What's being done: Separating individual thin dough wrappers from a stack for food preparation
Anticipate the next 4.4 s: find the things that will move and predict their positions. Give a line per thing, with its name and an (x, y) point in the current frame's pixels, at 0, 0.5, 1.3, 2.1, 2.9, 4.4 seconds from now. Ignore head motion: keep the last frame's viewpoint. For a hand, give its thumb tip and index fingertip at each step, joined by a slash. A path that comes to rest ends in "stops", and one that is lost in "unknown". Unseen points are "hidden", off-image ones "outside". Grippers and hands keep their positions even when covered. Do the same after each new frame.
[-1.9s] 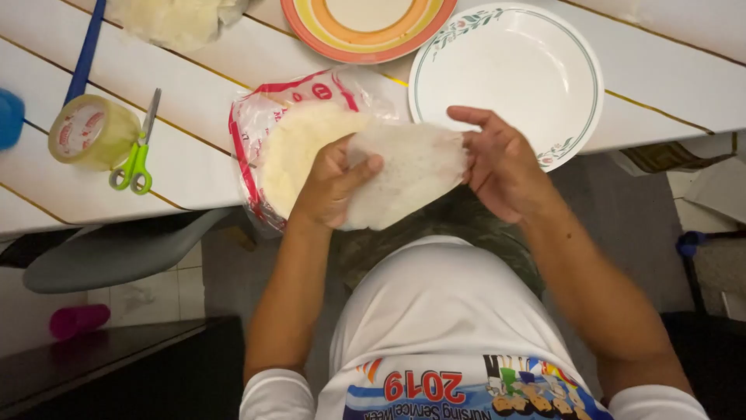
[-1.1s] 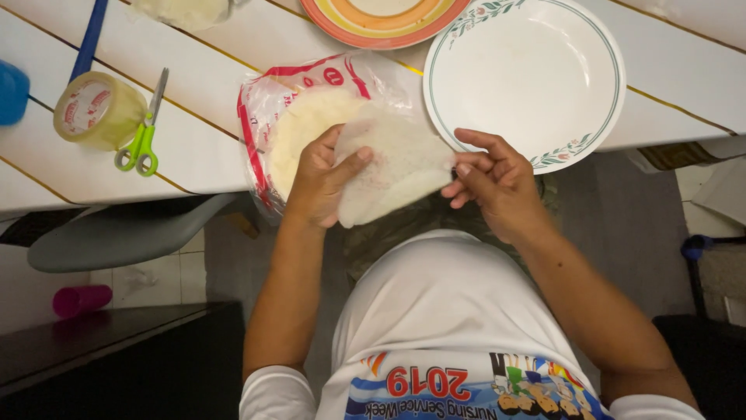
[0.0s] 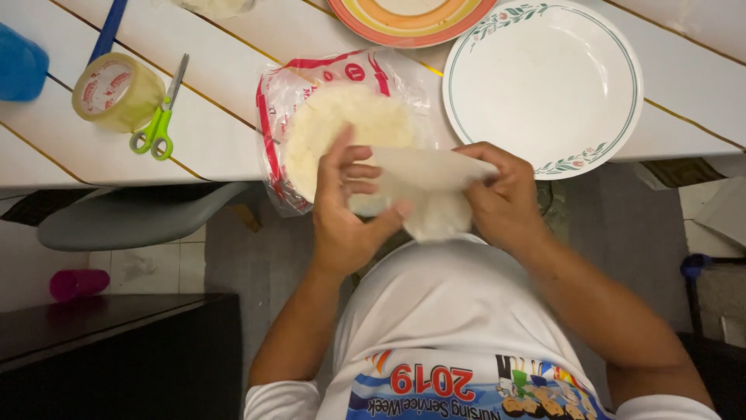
thin translucent dough wrapper: (429, 184) (423, 208) (414, 206) (392, 200) (447, 213) (405, 208)
left hand: (412, 203)/(343, 131) (399, 188)/(392, 185) (389, 185)/(386, 180) (373, 190)/(372, 184) (447, 298)/(437, 225) (417, 222)/(405, 200)
right hand: (472, 188)/(453, 168) (439, 168)/(418, 188) (459, 194)/(450, 172) (449, 213)/(451, 175) (491, 210)/(467, 200) (444, 226)/(447, 201)

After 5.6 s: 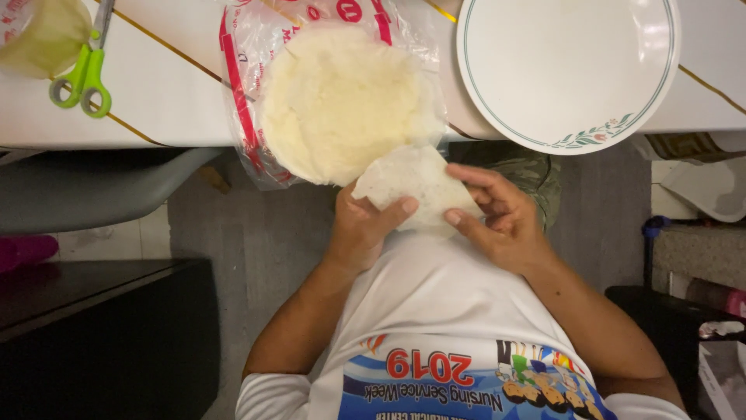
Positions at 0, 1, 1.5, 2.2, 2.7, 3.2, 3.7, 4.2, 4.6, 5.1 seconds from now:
thin translucent dough wrapper: (417, 187) (423, 202) (421, 202) (420, 204) (424, 205) (426, 204) (427, 202) (432, 222) stops
left hand: (419, 203)/(399, 156) (428, 204)/(408, 214) (425, 198)/(405, 211) (429, 206)/(417, 212) (428, 210)/(421, 211) (437, 213)/(428, 212) (432, 208)/(422, 209) (438, 231)/(433, 221) (443, 245)/(433, 248) (435, 248)/(425, 250)
right hand: (455, 216)/(461, 162) (455, 216)/(462, 179) (451, 214)/(457, 176) (450, 216)/(457, 170) (446, 218)/(453, 169) (443, 218)/(449, 169) (452, 212)/(452, 168) (438, 215)/(449, 202) (458, 229)/(464, 228) (457, 235)/(465, 232)

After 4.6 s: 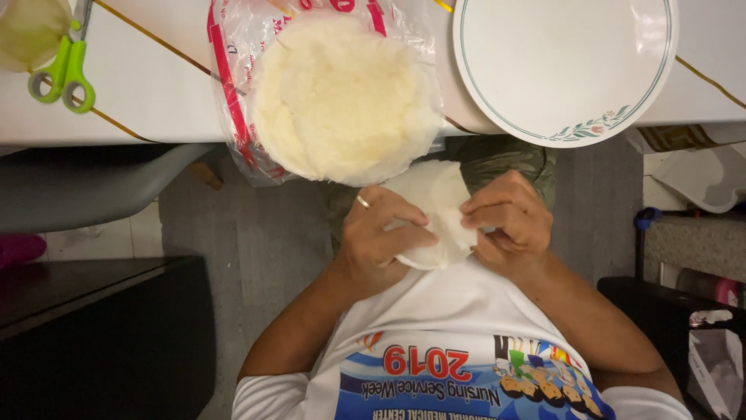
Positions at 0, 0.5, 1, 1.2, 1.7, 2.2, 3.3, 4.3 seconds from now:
thin translucent dough wrapper: (434, 213) (434, 217) (433, 220) (432, 215) (414, 201) (402, 192) (381, 182) (381, 182)
left hand: (442, 242)/(432, 245) (434, 246)/(424, 248) (425, 241)/(419, 244) (421, 236)/(416, 237) (406, 213)/(401, 207) (378, 180)/(377, 185) (376, 173)/(358, 153) (374, 172)/(356, 151)
right hand: (457, 225)/(463, 224) (456, 232)/(464, 228) (454, 215)/(462, 215) (450, 206)/(461, 204) (451, 197)/(458, 190) (435, 212)/(438, 183) (439, 224)/(439, 175) (456, 214)/(443, 181)

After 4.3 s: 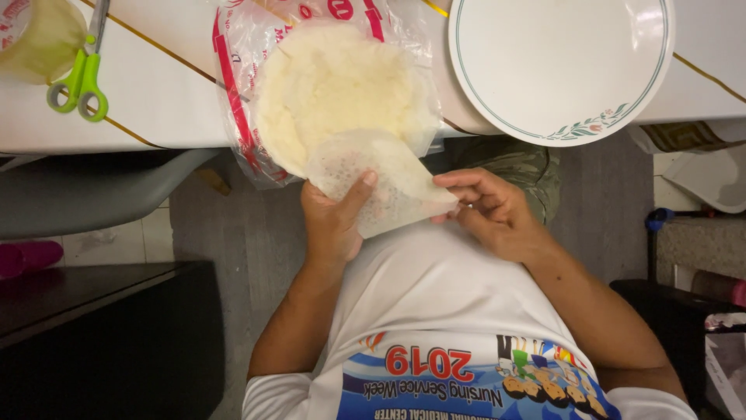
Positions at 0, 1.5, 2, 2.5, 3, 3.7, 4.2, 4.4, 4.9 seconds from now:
thin translucent dough wrapper: (379, 182) (378, 177) (380, 175) (381, 183) (392, 189) (431, 217) (433, 194) (415, 183) (413, 187)
left hand: (371, 172)/(354, 152) (379, 180)/(358, 158) (377, 180)/(357, 156) (379, 179)/(362, 158) (386, 184)/(370, 154) (409, 263)/(338, 162) (418, 182)/(412, 174) (406, 178)/(399, 181) (409, 176)/(407, 176)
right hand: (454, 212)/(440, 180) (456, 195)/(455, 176) (457, 197)/(459, 174) (465, 192)/(444, 167) (454, 204)/(452, 189) (469, 187)/(467, 184) (457, 180)/(462, 153) (451, 186)/(457, 149) (448, 177)/(447, 162)

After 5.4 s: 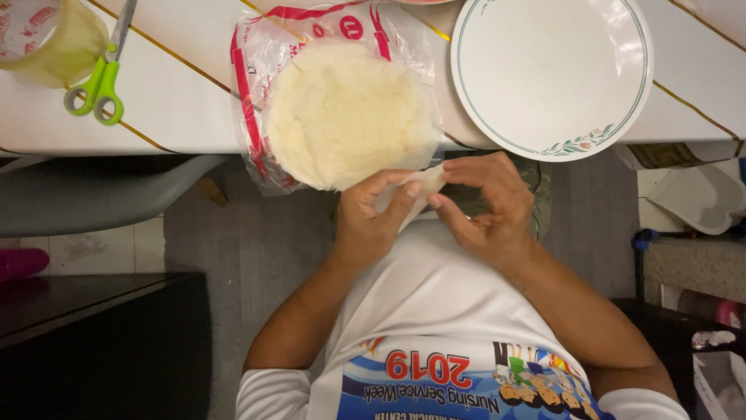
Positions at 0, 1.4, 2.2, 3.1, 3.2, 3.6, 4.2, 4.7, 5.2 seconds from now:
thin translucent dough wrapper: (417, 190) (409, 197) (401, 189) (422, 185) (422, 186) (409, 200) (385, 194) (384, 185) (391, 186)
left hand: (416, 182)/(420, 176) (378, 171)/(381, 168) (402, 183)/(394, 178) (414, 200)/(420, 191) (414, 200)/(419, 191) (405, 199)/(407, 190) (345, 173)/(342, 157) (341, 173)/(335, 162) (366, 183)/(307, 144)
right hand: (429, 191)/(443, 175) (441, 193)/(446, 174) (435, 190)/(442, 174) (430, 193)/(430, 188) (430, 190)/(430, 188) (438, 186)/(438, 170) (443, 220)/(442, 155) (446, 200)/(453, 150) (449, 194)/(458, 154)

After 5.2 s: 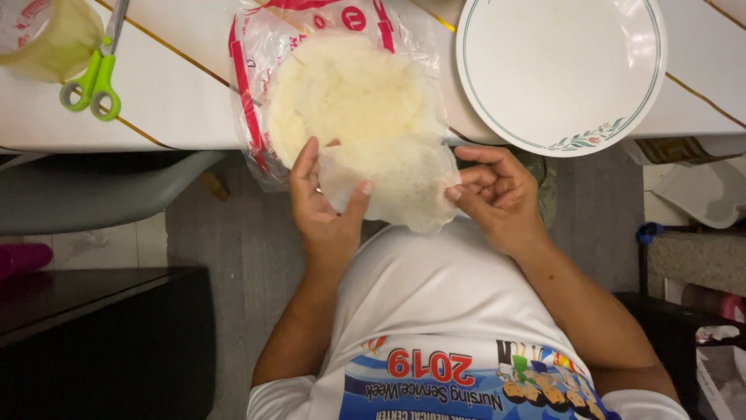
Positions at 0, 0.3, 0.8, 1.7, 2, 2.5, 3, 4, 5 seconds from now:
thin translucent dough wrapper: (394, 183) (413, 188) (428, 206) (426, 205) (420, 201) (419, 199) (418, 204) (422, 194) (420, 203)
left hand: (368, 181)/(308, 141) (401, 197)/(377, 175) (432, 199)/(433, 172) (421, 196)/(422, 167) (417, 193)/(422, 169) (408, 186)/(412, 163) (412, 187)/(414, 160) (407, 189)/(409, 161) (401, 194)/(403, 195)
right hand: (453, 191)/(462, 151) (451, 196)/(463, 152) (446, 206)/(453, 161) (446, 195)/(454, 161) (430, 206)/(432, 171) (439, 195)/(434, 192) (428, 200)/(428, 196) (431, 202)/(435, 200) (458, 176)/(456, 167)

